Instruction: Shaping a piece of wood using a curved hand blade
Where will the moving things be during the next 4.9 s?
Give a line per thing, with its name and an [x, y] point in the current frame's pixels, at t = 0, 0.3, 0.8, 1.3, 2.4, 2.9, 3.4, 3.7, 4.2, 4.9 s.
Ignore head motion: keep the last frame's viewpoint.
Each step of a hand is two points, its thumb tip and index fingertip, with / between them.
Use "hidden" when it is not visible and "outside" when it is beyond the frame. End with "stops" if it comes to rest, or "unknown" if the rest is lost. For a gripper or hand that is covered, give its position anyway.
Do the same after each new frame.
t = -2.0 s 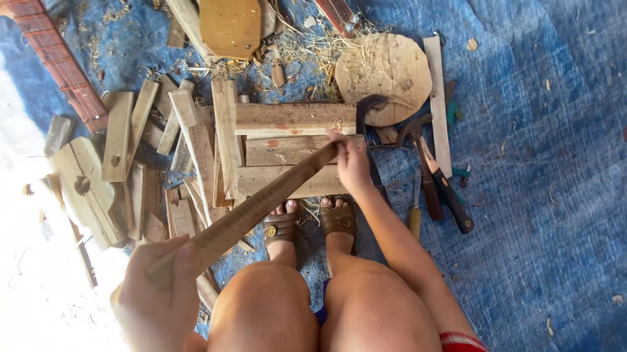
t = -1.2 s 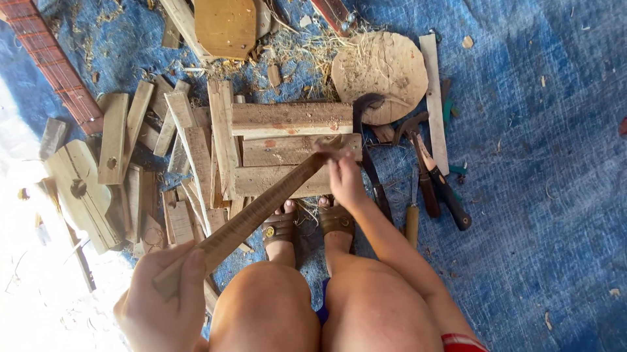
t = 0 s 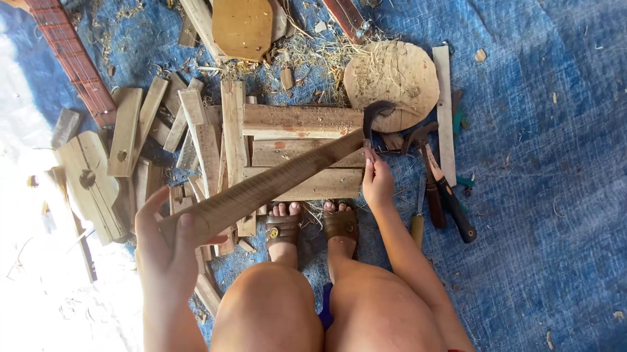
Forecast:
long wooden strip: [265, 186] [260, 184] [257, 187] [261, 189] [260, 186] [264, 184] [272, 182] [274, 182] [249, 162] [202, 143]
small piece of sandpaper: [369, 152] [363, 140] [358, 135] [357, 134] [306, 166] [333, 146] [324, 153] [331, 150] [376, 179] [336, 152]
left hand: [183, 220]/[167, 195] [210, 253]/[141, 197] [205, 219]/[170, 217] [198, 221]/[177, 226] [178, 232]/[143, 197] [189, 232]/[160, 196] [203, 237]/[173, 201] [204, 229]/[175, 195] [155, 231]/[152, 211] [202, 220]/[199, 219]
right hand: [368, 161]/[368, 150] [362, 151]/[361, 149] [363, 146]/[356, 142] [353, 145]/[351, 139] [312, 175]/[307, 174] [336, 161]/[338, 172] [327, 170]/[330, 180] [341, 162]/[345, 173] [381, 187]/[381, 194] [344, 161]/[350, 167]

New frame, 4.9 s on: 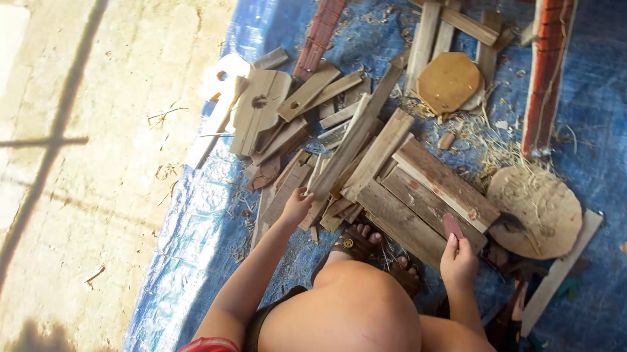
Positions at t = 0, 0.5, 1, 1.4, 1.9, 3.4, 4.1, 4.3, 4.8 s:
long wooden strip: [355, 140] [356, 139] [356, 139] [356, 139] [356, 139] [356, 139] [356, 139] [369, 121] [363, 118]
small piece of sandpaper: [452, 226] [431, 217] [430, 216] [430, 216] [429, 217] [447, 247] [476, 295] stops
curved hooked blade with long handle: [529, 281] [529, 281] [529, 281] [529, 281] [529, 281] [529, 281] [529, 281] [556, 311] [504, 278]
short rectangular wooden block: hidden hidden hidden [299, 172] [288, 183] [294, 142] [288, 146] stops
left hand: [313, 192]/[305, 188] [312, 197]/[296, 178] [295, 192]/[282, 178] [298, 192]/[289, 188] [293, 197]/[284, 195] [288, 172]/[276, 159] [351, 193]/[351, 168] [339, 190]/[338, 168] [342, 184]/[323, 169]
right hand: [453, 238]/[453, 247] [430, 232]/[426, 217] [429, 230]/[426, 218] [428, 230]/[425, 219] [430, 231]/[426, 219] [454, 264]/[457, 251] [494, 310]/[508, 322] [458, 304]/[468, 312] [440, 302]/[454, 307]

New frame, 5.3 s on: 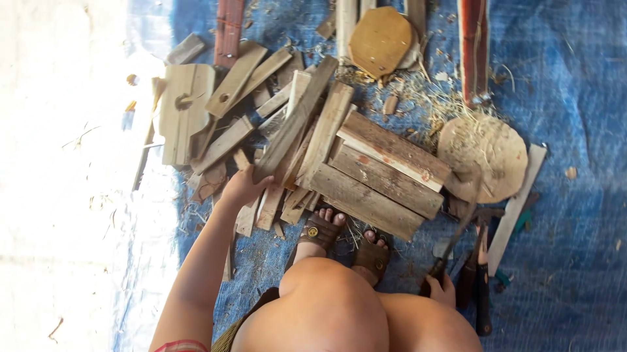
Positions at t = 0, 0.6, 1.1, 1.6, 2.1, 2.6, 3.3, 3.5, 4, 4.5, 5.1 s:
long wooden strip: [295, 119] [304, 128] stops
curved hooked blade with long handle: [455, 240] [409, 213] [395, 208] [397, 212] [398, 207] [399, 206] [402, 207] [402, 208] [402, 208] [401, 207] [397, 212]
short rectangular wooden block: [223, 144] [228, 139] [214, 139] [214, 139] [214, 139] [214, 139] [245, 154] [251, 154] [248, 152] [246, 154] [249, 144]
left hand: [274, 178]/[255, 175] [226, 147]/[216, 146] [190, 161]/[174, 144] [209, 167]/[195, 154] [186, 166]/[182, 166] [209, 173]/[208, 173] [228, 182]/[236, 180] [234, 181]/[240, 181] [237, 178]/[222, 166] [227, 188]/[222, 198] [228, 238]/[213, 244]
right hand: [430, 272]/[436, 267] [416, 239]/[413, 257] [412, 236]/[416, 257] [413, 237]/[412, 263] stops

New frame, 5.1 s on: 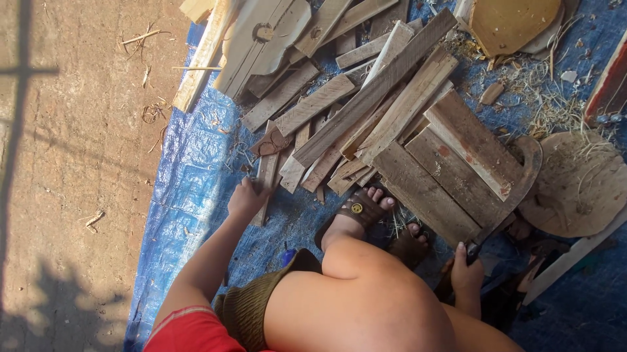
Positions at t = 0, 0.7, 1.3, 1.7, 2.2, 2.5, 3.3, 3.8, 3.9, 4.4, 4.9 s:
curved hooked blade with long handle: [488, 231] [488, 230] [488, 227] [488, 227] [484, 227] [483, 230] [483, 229] [484, 224] [491, 222] [495, 207] [502, 199]
narrow wooden slat: [265, 179] [243, 145] [238, 145] stops
short thin brown wooden board: hidden [273, 180] [267, 170] [267, 174] [357, 143] [403, 153] [430, 159] [483, 143] [488, 143] [482, 143] [493, 138]
left hand: [270, 188]/[255, 189] [230, 167]/[221, 162] [264, 194]/[251, 185] [254, 183]/[254, 192] [349, 166]/[351, 172] [425, 173]/[418, 173] [418, 167]/[431, 144] [465, 143]/[469, 138] [468, 144]/[472, 138] [468, 143]/[473, 141] [473, 141]/[471, 144]
right hand: [462, 243]/[447, 267] [461, 243]/[450, 264] [458, 243]/[451, 259] [454, 243]/[451, 255] [459, 241]/[453, 255] [461, 243]/[450, 258] [466, 246]/[459, 253] [470, 246]/[457, 251] [480, 248]/[461, 249] [492, 230]/[477, 237] [491, 222]/[471, 235]

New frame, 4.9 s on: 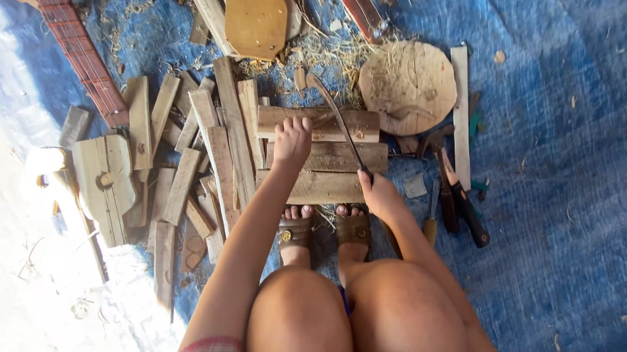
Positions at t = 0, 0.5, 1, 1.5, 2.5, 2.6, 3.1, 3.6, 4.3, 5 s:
curved hooked blade with long handle: [356, 154] [367, 144] [354, 161] [358, 151] [384, 133] [351, 151] [349, 153] [350, 151] [351, 150] [363, 139]
right hand: [360, 179]/[366, 194] [371, 169]/[367, 189] [357, 175]/[360, 194] [369, 167]/[358, 192] [378, 159]/[374, 175] [359, 167]/[359, 187] [359, 169]/[352, 192] [354, 171]/[360, 186] [354, 170]/[358, 183] [364, 164]/[367, 179]

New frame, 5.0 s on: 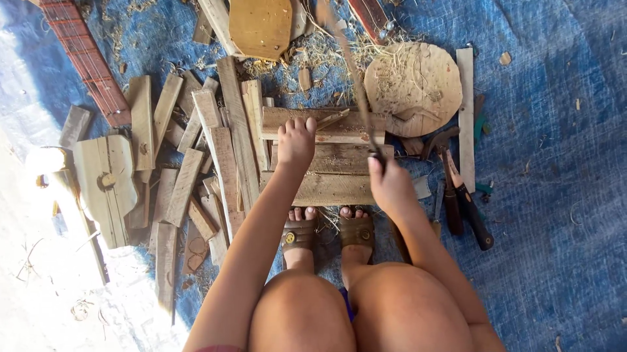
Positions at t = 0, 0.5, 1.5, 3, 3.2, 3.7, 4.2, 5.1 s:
curved hooked blade with long handle: [370, 135] [376, 143] [372, 134] [374, 136] [366, 145] [375, 138] [375, 140] [359, 148]
right hand: [371, 161]/[374, 176] [371, 165]/[384, 176] [374, 158]/[372, 181] [375, 162]/[376, 178] [371, 167]/[374, 183] [373, 166]/[378, 175] [373, 166]/[378, 177] [368, 168]/[361, 191]

